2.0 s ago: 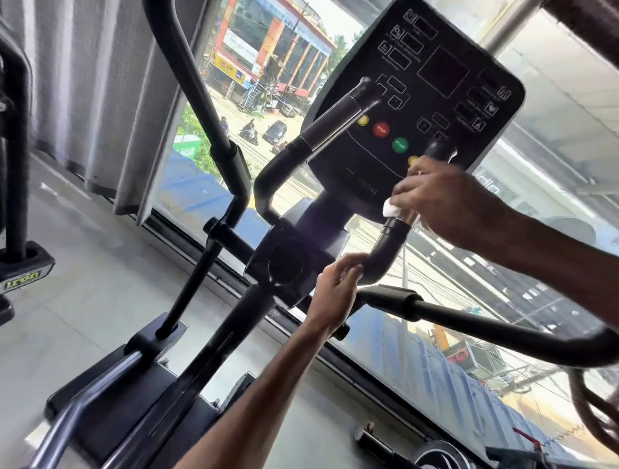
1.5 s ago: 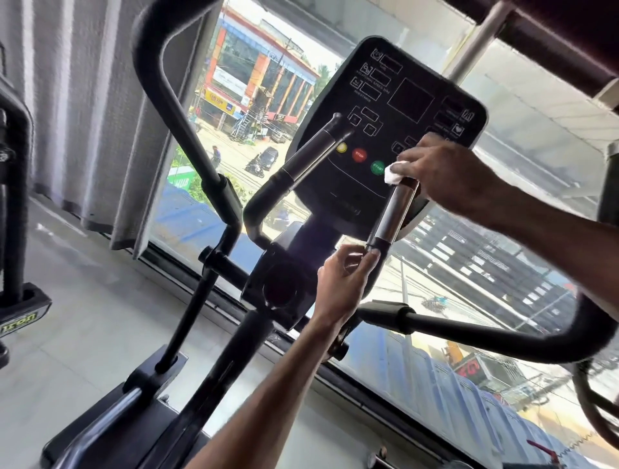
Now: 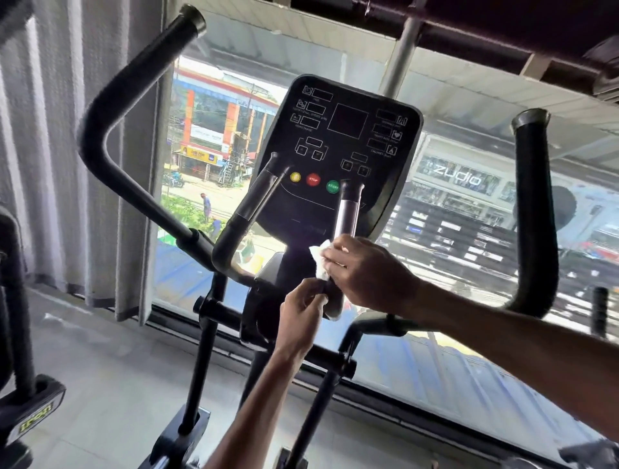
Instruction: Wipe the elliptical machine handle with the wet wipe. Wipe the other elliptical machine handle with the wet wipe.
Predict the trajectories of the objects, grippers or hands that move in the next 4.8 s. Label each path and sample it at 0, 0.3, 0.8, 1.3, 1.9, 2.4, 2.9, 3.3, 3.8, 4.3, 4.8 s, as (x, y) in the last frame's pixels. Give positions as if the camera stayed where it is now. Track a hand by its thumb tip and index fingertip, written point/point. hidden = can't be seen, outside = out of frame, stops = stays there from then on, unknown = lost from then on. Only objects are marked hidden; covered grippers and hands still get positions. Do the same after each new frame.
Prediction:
white wet wipe: (321, 256) (315, 288) (315, 301) (292, 337) (262, 385) outside hidden hidden hidden hidden hidden
left hand: (321, 300)/(332, 289) (314, 332)/(329, 315) unknown
right hand: (335, 265)/(330, 260) (326, 294)/(331, 302) (312, 331)/(315, 318) (314, 331)/(317, 326) (266, 384)/(265, 379) outside unknown

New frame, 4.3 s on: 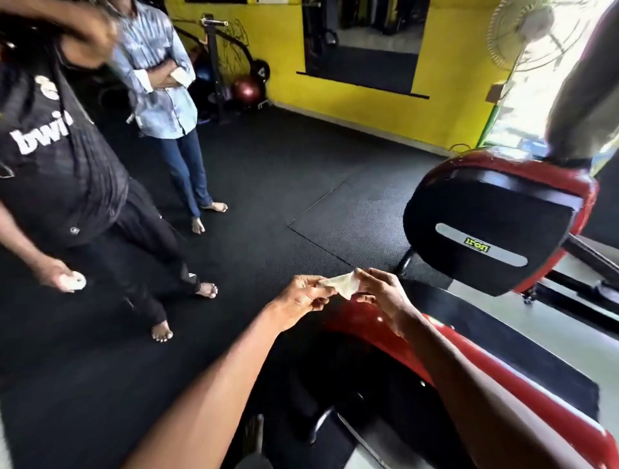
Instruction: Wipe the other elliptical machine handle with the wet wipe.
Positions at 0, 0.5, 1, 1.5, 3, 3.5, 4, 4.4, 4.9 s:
white wet wipe: (342, 284) (317, 213) (363, 168) (435, 151) outside hidden hidden hidden hidden
left hand: (335, 298)/(337, 293) (305, 220)/(309, 211) (363, 167)/(364, 171) (445, 145)/(444, 143) outside unknown
right hand: (356, 272)/(352, 281) (334, 201)/(328, 206) (376, 161)/(373, 167) (442, 150)/(453, 154) outside unknown

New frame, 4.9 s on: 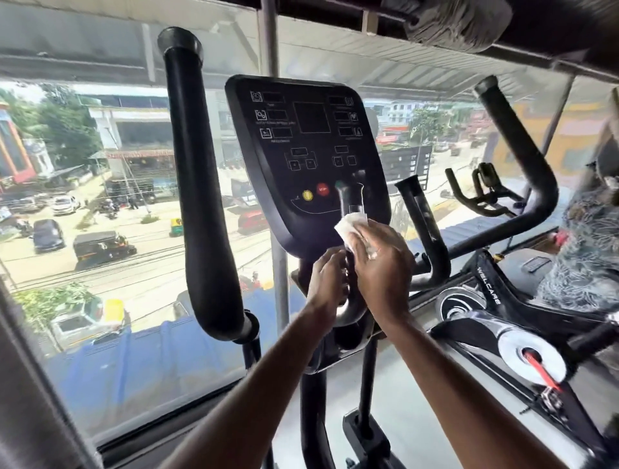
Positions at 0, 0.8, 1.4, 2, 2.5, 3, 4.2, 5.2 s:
white wet wipe: (350, 228) (339, 189) (338, 190) (341, 236) (341, 230) (345, 252) (343, 189) (364, 250)
left hand: (343, 259)/(356, 262) (342, 254)/(358, 272) (344, 254)/(357, 274) (348, 257)/(364, 269) (368, 285)/(365, 292) (363, 282)/(363, 292) (358, 265)/(358, 300) (354, 290)/(364, 300)
right hand: (355, 231)/(359, 219) (347, 196)/(344, 185) (346, 201)/(345, 194) (350, 230)/(343, 223) (345, 240)/(340, 240) (357, 249)/(347, 238) (348, 183)/(345, 180) (371, 264)/(366, 259)

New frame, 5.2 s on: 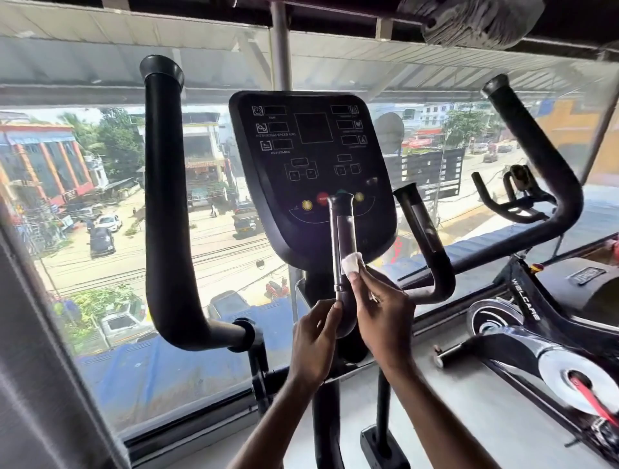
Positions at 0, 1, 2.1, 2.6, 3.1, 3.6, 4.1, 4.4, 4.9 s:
white wet wipe: (352, 263) (339, 311) (290, 350) (328, 318) (297, 328) (293, 330) (297, 333) (298, 334) (292, 334)
left hand: (340, 305)/(351, 316) (327, 335)/(336, 320) (296, 356)/(310, 319) (302, 354)/(310, 321) (294, 352)/(310, 324) (301, 350)/(309, 331) (295, 353)/(306, 331) (294, 352)/(306, 331) (290, 353)/(299, 335)
right hand: (358, 278)/(355, 273) (347, 315)/(346, 299) (307, 342)/(318, 344) (337, 311)/(336, 309) (320, 345)/(318, 355) (323, 381)/(317, 376) (302, 359)/(302, 361) (303, 317)/(306, 317) (291, 320)/(295, 315)

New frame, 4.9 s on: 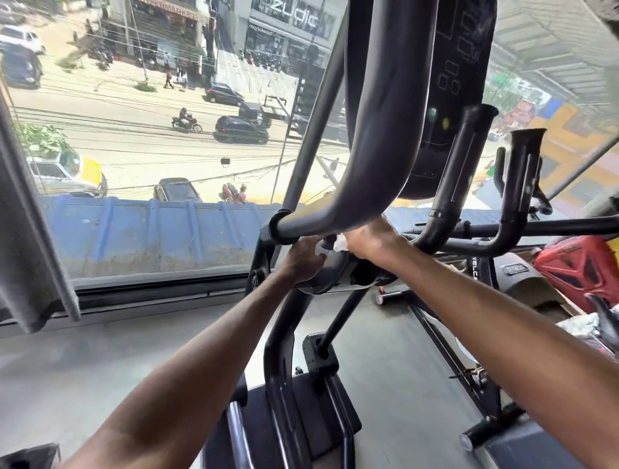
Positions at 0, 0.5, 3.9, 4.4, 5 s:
white wet wipe: (340, 243) hidden hidden hidden (378, 240)
right hand: (346, 229)/(347, 225) (337, 242)/(334, 239) unknown

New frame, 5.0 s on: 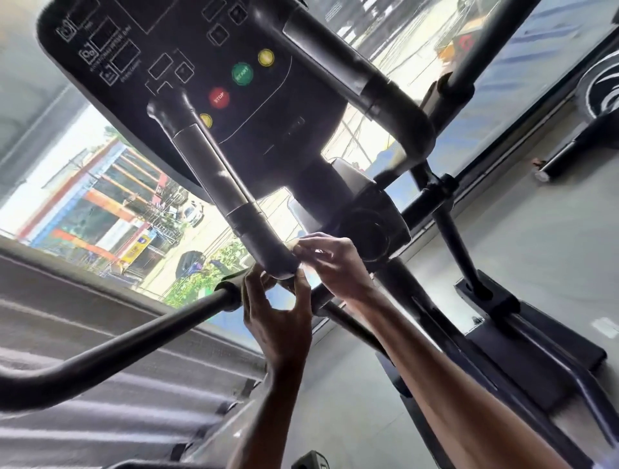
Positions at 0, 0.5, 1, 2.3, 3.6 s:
white wet wipe: (293, 247) (288, 241) (280, 229) (300, 250) (268, 240)
left hand: (295, 271)/(273, 265) (299, 275)/(282, 273) (300, 270)/(284, 265) (287, 283)/(286, 275) (243, 273)/(257, 249)
right hand: (298, 250)/(295, 247) (289, 248)/(284, 250) (289, 242)/(288, 238) (297, 249)/(292, 246) (278, 251)/(282, 236)

